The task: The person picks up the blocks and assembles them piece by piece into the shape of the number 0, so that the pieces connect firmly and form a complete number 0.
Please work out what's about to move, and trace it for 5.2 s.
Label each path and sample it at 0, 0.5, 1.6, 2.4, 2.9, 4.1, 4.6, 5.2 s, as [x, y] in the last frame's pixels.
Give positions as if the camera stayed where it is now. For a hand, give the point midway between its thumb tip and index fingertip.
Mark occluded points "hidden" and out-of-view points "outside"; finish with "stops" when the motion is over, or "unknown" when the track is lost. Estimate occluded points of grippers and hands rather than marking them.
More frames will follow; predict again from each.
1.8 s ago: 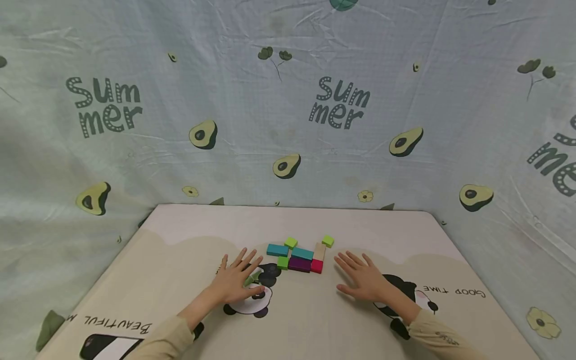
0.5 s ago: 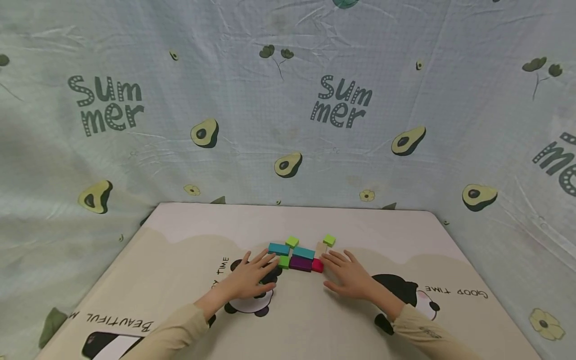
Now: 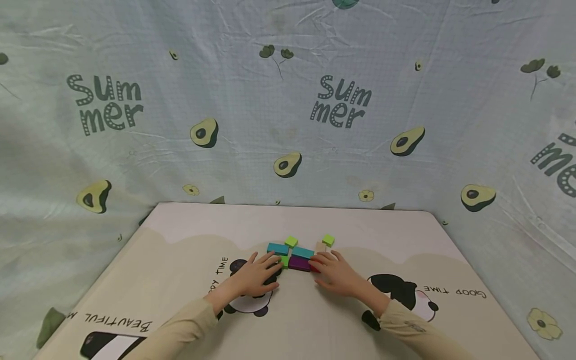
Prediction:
purple rectangular block: [300, 263] [299, 263] [297, 264] [302, 279] [304, 287] stops
green square block: [284, 261] [284, 261] [284, 261] [284, 261] [284, 261] [284, 268] [284, 273] [286, 278]
right hand: [308, 271] [301, 271] [297, 269] [301, 284] [303, 292] stops

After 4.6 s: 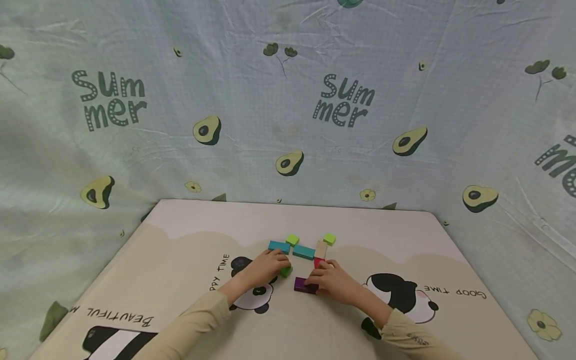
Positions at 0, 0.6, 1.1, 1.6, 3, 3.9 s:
left hand: [282, 269] [285, 275] [286, 276] [284, 277] [283, 286] [283, 287]
right hand: [307, 289] [306, 289] [306, 289] [307, 290] [312, 279] [314, 268]

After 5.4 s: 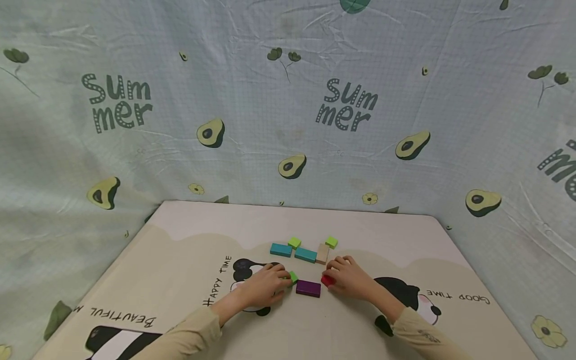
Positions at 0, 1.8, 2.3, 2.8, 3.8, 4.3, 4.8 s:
plain wooden rectangular block: [323, 253] [323, 253] [323, 253] [323, 253] [323, 253] [326, 257] [330, 264]
right hand: [322, 283] [320, 289] [320, 286] [321, 268] [317, 256] [320, 260] [325, 267]

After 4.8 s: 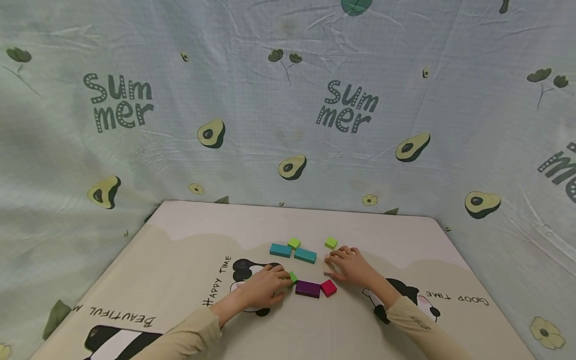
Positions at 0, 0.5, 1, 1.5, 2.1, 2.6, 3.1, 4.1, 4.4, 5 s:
left hand: [286, 288] [286, 289] [286, 289] [286, 290] [286, 289] [286, 287] [286, 282] [275, 252] [272, 246] [278, 249]

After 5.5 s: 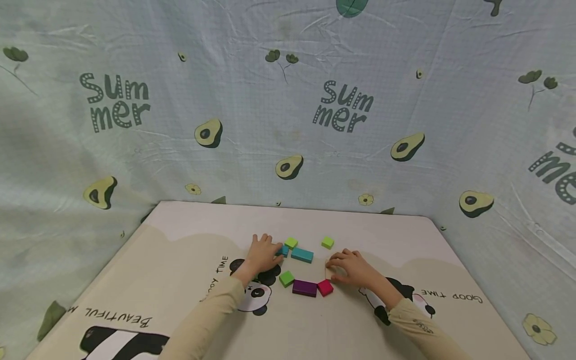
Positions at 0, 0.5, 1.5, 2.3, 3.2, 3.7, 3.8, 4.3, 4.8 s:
teal rectangular block: [280, 251] [280, 253] [280, 256] [284, 261] stops
left hand: [278, 251] [282, 251] [279, 259] [282, 265] stops

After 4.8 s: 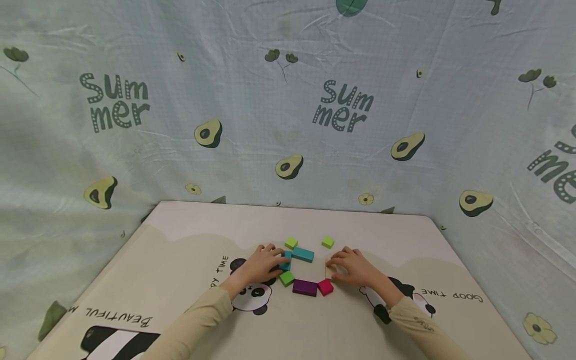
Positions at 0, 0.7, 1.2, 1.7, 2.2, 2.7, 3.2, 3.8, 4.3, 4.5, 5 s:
right hand: [325, 272] [327, 259] [328, 246] [325, 243] [325, 246] [325, 247] [325, 250] [324, 253] stops

